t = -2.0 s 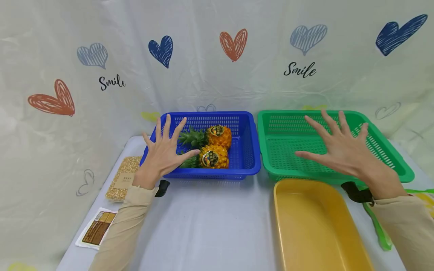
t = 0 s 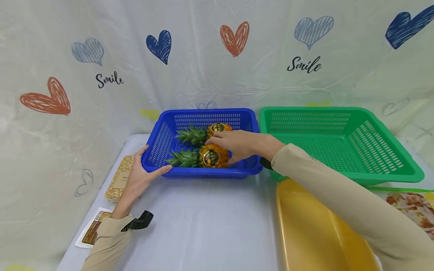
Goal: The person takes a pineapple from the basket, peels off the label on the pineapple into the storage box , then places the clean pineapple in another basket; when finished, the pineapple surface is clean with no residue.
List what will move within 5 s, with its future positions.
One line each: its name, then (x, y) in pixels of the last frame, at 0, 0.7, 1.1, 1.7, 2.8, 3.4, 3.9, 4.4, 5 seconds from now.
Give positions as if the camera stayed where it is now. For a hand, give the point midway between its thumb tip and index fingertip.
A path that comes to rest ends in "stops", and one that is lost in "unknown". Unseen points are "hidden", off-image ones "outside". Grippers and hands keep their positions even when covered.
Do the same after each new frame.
small pineapple with green crown: (205, 157) (205, 157) (203, 157) (204, 158) (218, 139) (220, 189) (227, 206) (228, 216) (225, 213)
black and gold sticker label: (211, 157) (211, 157) (210, 158) (212, 159) (233, 140) (239, 186) (243, 202) (242, 212) (239, 210)
right hand: (221, 156) (218, 156) (217, 156) (216, 158) (234, 142) (239, 185) (244, 204) (246, 213) (242, 210)

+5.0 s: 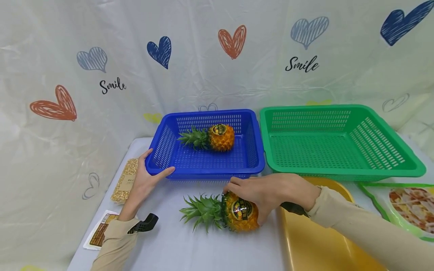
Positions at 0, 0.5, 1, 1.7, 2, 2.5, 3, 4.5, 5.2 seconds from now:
small pineapple with green crown: (228, 212) (228, 212) (229, 209) (229, 209) (228, 209) (229, 210) (231, 209) (232, 204) (232, 203)
black and gold sticker label: (241, 209) (240, 207) (240, 205) (240, 204) (240, 204) (240, 204) (240, 204) (239, 196) (239, 195)
left hand: (165, 158) (165, 158) (164, 158) (160, 161) (161, 160) (196, 177) (225, 206) stops
right hand: (244, 209) (244, 208) (245, 206) (245, 206) (245, 206) (245, 205) (246, 205) (240, 195) (241, 197)

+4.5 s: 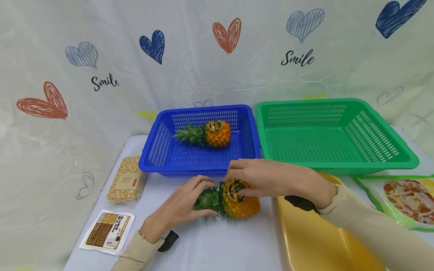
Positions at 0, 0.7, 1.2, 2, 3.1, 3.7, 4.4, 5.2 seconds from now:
black and gold sticker label: (237, 192) (237, 190) (236, 191) (237, 192) (252, 195) (284, 196) (307, 202) (304, 208)
right hand: (237, 190) (239, 193) (239, 192) (238, 191) (255, 199) (294, 195) (312, 204) (311, 206)

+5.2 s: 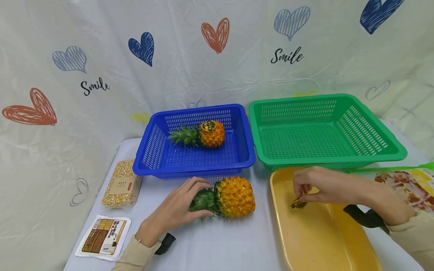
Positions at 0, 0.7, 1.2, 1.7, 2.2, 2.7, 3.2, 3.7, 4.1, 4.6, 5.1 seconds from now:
small pineapple with green crown: (226, 197) (226, 198) (226, 197) (226, 197) (226, 197) (226, 199) (226, 199) (225, 202) (226, 205) stops
black and gold sticker label: (298, 203) (292, 211) (293, 220) stops
right hand: (305, 201) (298, 208) (297, 216) (296, 215) (296, 215) (303, 221) (287, 205) (239, 197) (236, 204) stops

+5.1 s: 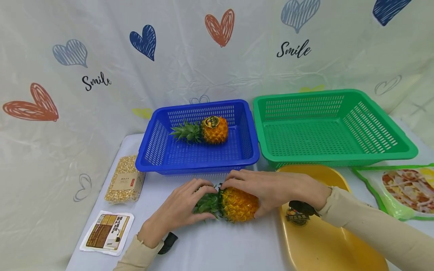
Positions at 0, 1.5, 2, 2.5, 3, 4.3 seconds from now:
small pineapple with green crown: (229, 204) hidden (342, 120) (342, 122) (332, 136) (328, 139)
left hand: (222, 206) (245, 183) (281, 170) (286, 150) (282, 146) unknown
right hand: (241, 204) (324, 147) (359, 127) (354, 129) (343, 140) (336, 139)

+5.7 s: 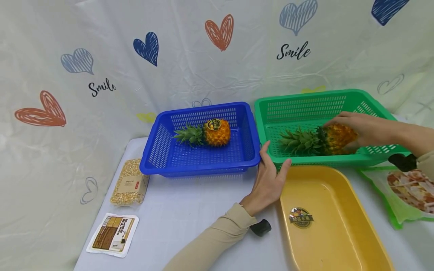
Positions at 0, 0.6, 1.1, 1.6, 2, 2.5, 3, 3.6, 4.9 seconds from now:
right hand: (338, 140) (339, 138) (306, 142) (270, 143) (246, 132) (227, 118) (225, 120) (222, 124) (219, 131)

